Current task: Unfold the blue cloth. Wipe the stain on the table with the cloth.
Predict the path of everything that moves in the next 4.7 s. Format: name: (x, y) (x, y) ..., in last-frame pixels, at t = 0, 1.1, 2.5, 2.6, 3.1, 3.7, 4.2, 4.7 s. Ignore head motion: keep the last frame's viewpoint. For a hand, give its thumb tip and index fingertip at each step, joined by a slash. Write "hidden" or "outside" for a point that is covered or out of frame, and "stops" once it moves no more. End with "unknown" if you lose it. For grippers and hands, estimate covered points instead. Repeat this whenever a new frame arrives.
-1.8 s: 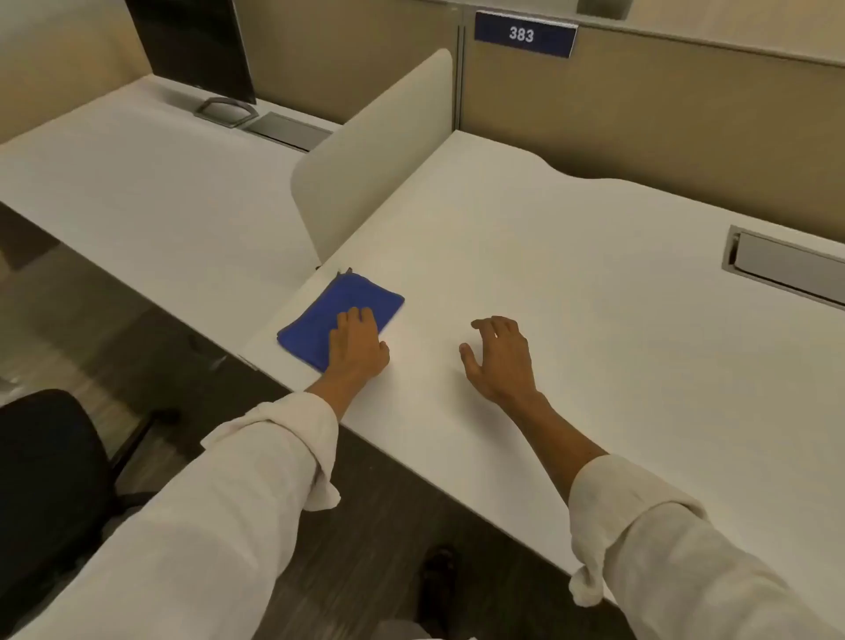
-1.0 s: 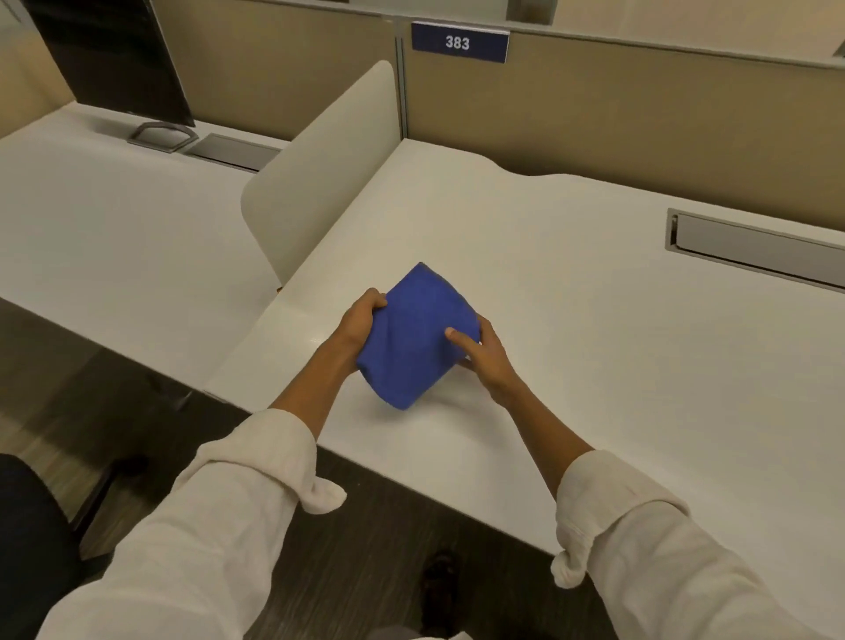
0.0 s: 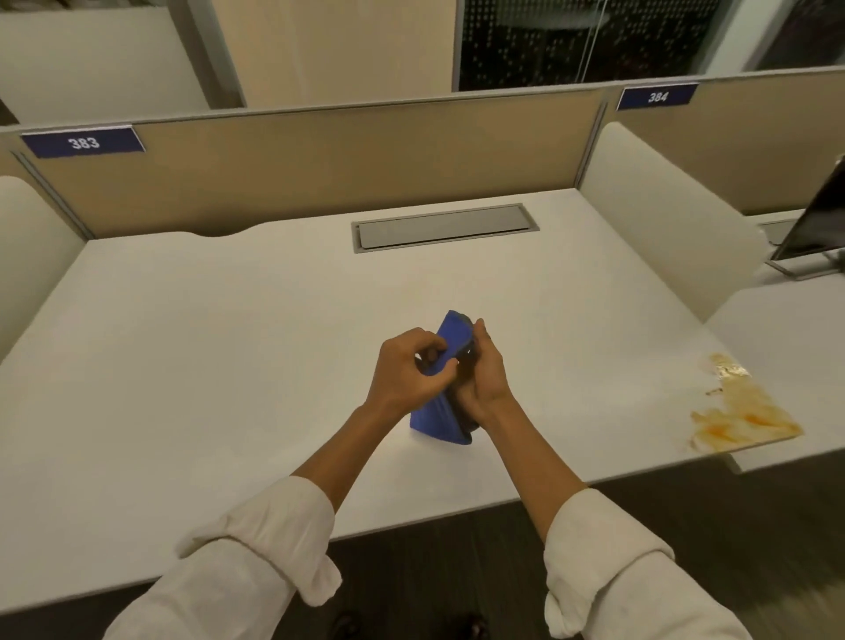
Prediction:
blue and grey cloth: (445, 383) (541, 322) (624, 357) (633, 360) (602, 378) (596, 353) (596, 371) (604, 339)
left hand: (453, 360)/(448, 350) (502, 232)/(506, 249) (600, 407)/(598, 415) (609, 409)/(602, 423) (576, 399)/(566, 413) (597, 356)/(592, 371) (583, 351)/(585, 370) (613, 337)/(612, 356)
right hand: (474, 323)/(440, 339) (607, 359)/(600, 369) (679, 392)/(661, 383) (650, 372)/(637, 361) (573, 403)/(594, 367) (608, 371)/(607, 343) (590, 403)/(586, 369) (605, 355)/(601, 328)

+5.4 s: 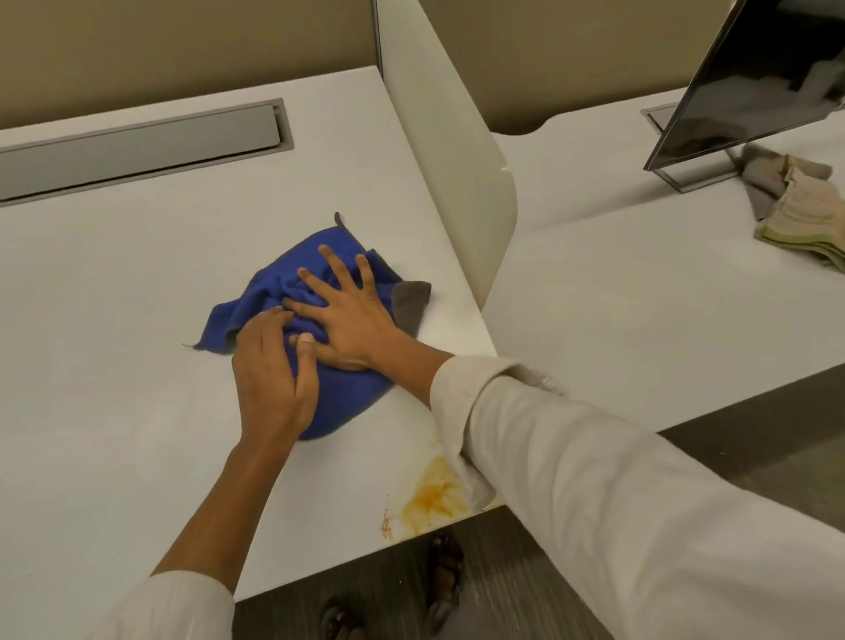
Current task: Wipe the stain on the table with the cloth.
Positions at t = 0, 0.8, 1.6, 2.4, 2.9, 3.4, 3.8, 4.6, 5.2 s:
blue and grey cloth: (317, 317) (393, 305) (445, 402) (368, 446) (359, 458) (372, 323) (425, 346) (202, 621) outside
left hand: (303, 334)/(295, 316) (359, 341)/(352, 316) (397, 408)/(393, 370) (296, 447)/(302, 397) (262, 438)/(267, 393) (273, 386)/(269, 356) (211, 409)/(218, 375) (85, 597)/(116, 527) (152, 612)/(192, 516)
right hand: (299, 337)/(293, 298) (403, 310)/(386, 284) (452, 418)/(441, 382) (349, 441)/(356, 396) (305, 495)/(336, 428) (354, 320)/(362, 284) (404, 343)/(412, 307) outside/(217, 629) outside

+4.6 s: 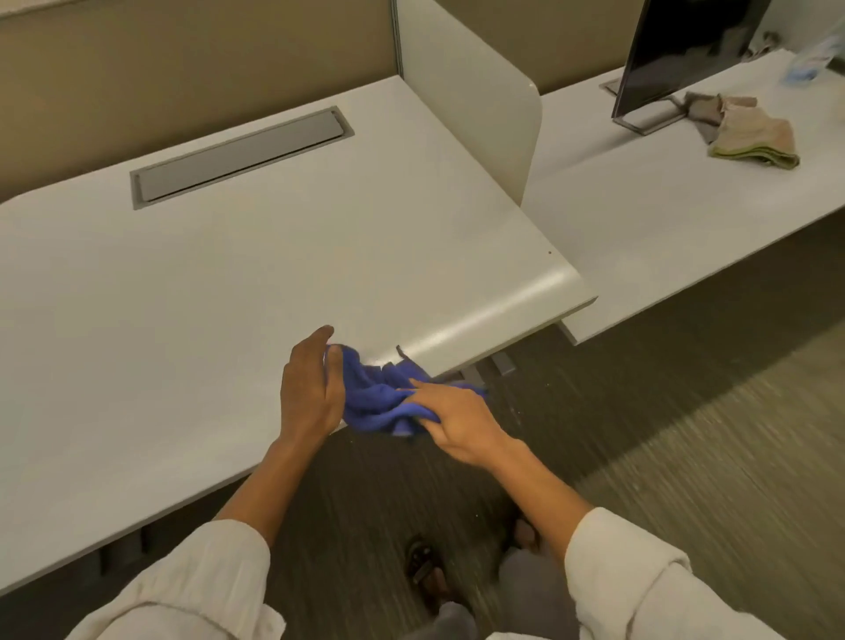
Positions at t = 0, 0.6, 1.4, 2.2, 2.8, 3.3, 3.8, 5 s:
blue and grey cloth: (388, 396) (555, 345) (452, 245) (634, 287) (559, 418) (441, 400) (466, 356) (500, 337)
left hand: (336, 347)/(331, 330) (404, 300)/(397, 281) (433, 222)/(429, 213) (495, 225)/(487, 218) (473, 293)/(473, 278) (487, 319)/(490, 298) (542, 291)/(544, 268) (533, 241)/(532, 227)
right hand: (416, 415)/(398, 403) (600, 308)/(567, 308) (434, 262)/(432, 242) (643, 293)/(648, 285) (598, 438)/(593, 405) (434, 395)/(441, 387) (460, 347)/(478, 352) (479, 340)/(512, 342)

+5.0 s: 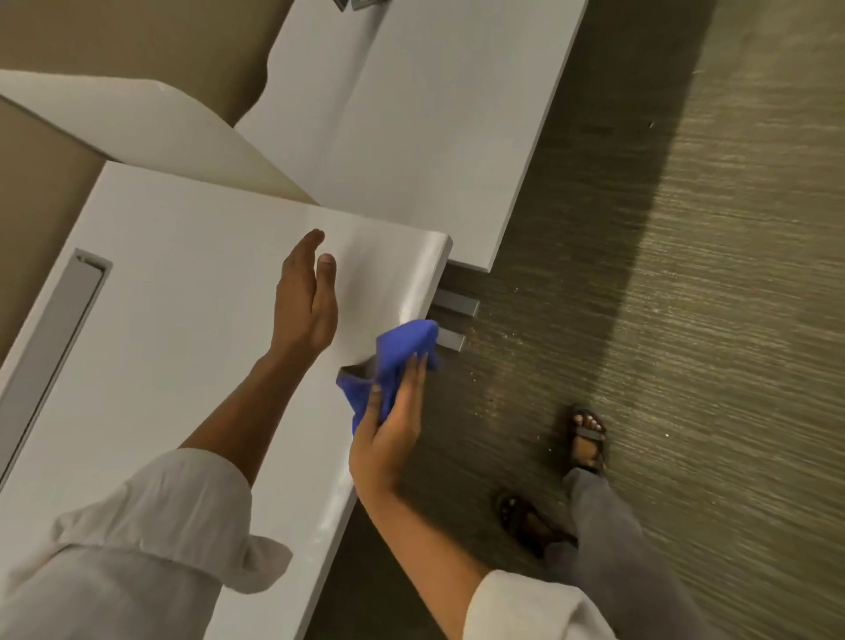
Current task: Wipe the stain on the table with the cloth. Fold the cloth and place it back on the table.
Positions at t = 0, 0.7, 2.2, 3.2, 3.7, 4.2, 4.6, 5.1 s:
blue and grey cloth: (389, 367) (487, 219) (303, 222) (505, 269) (609, 213) (629, 220) (583, 352) (508, 444)
left hand: (321, 254)/(316, 231) (292, 244)/(287, 231) (269, 199)/(266, 205) (358, 158)/(373, 157) (514, 245)/(480, 222) (519, 211)/(538, 215) (507, 256)/(534, 263) (406, 408)/(415, 395)
right hand: (370, 391)/(406, 358) (490, 187)/(485, 175) (300, 203)/(318, 228) (497, 229)/(500, 264) (602, 152)/(607, 164) (583, 151)/(589, 197) (569, 312)/(515, 276) (490, 418)/(464, 390)

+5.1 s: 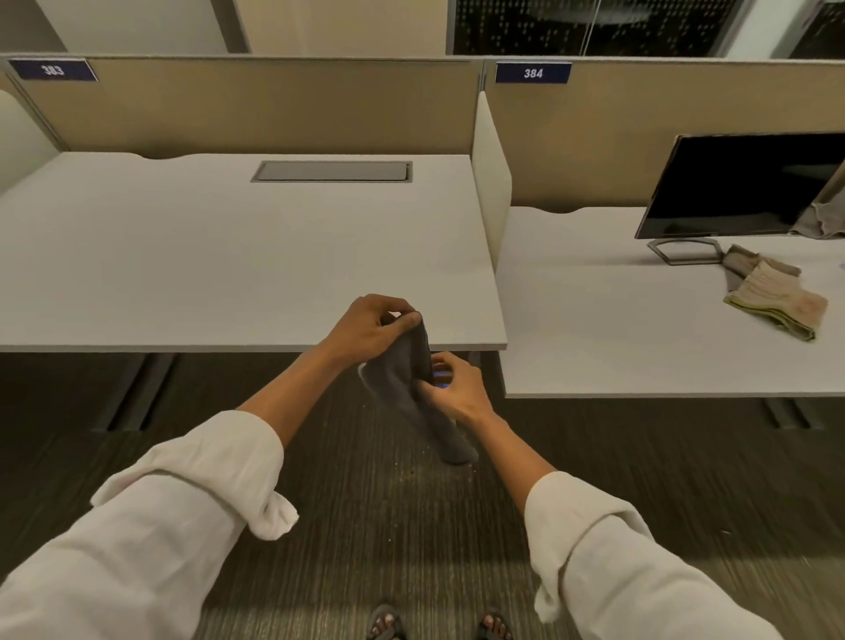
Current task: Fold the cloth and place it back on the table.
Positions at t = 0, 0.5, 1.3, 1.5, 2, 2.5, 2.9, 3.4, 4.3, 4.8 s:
blue and grey cloth: (409, 383) (342, 397) (350, 379) (343, 375) (276, 397) (176, 410) (197, 362) (145, 271) (106, 175) (111, 185)
left hand: (415, 314)/(418, 322) (323, 324)/(321, 331) (273, 353)/(250, 364) (270, 335)/(254, 364) (257, 343)/(252, 350) (187, 339)/(201, 356) (160, 332)/(190, 308) (87, 223)/(82, 200) (41, 118)/(50, 122) (73, 143)/(85, 155)
right hand: (416, 379)/(424, 367) (395, 386)/(391, 387) (397, 305)/(408, 323) (385, 308)/(391, 311) (263, 360)/(261, 351) (165, 367)/(166, 364) (165, 306)/(195, 320) (194, 267)/(196, 270) (129, 138)/(136, 123) (148, 145)/(158, 147)

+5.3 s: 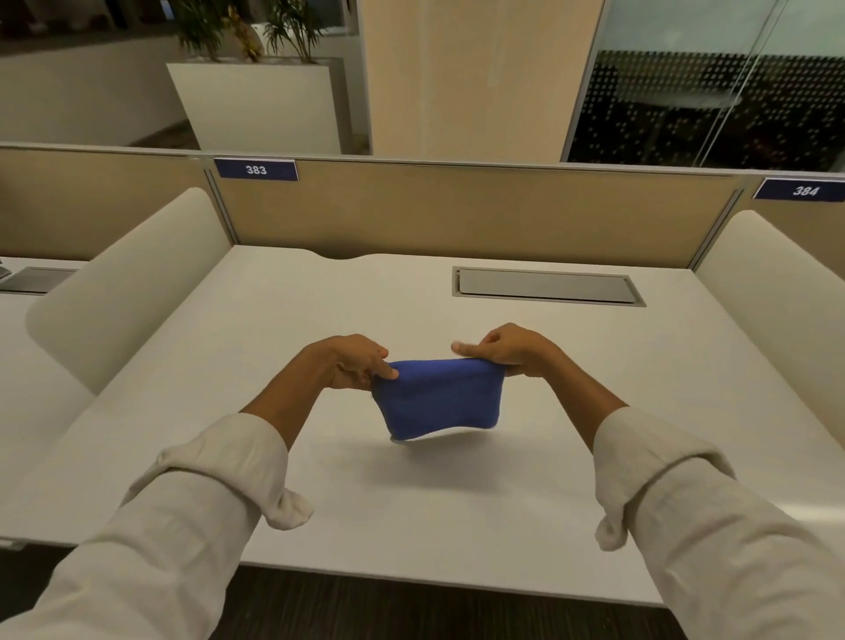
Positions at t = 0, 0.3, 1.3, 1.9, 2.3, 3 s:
blue and grey cloth: (440, 395) (434, 401) (414, 381) (348, 377) (228, 390) (136, 428)
left hand: (396, 376)/(385, 357) (398, 362)/(392, 356) (359, 391)/(367, 385) (294, 368)/(305, 376) (161, 391)/(173, 398) (146, 487)/(141, 487)
right hand: (453, 345)/(483, 366) (476, 380)/(477, 367) (446, 360)/(448, 350) (371, 330)/(376, 338) (261, 352)/(259, 355) (209, 403)/(191, 395)

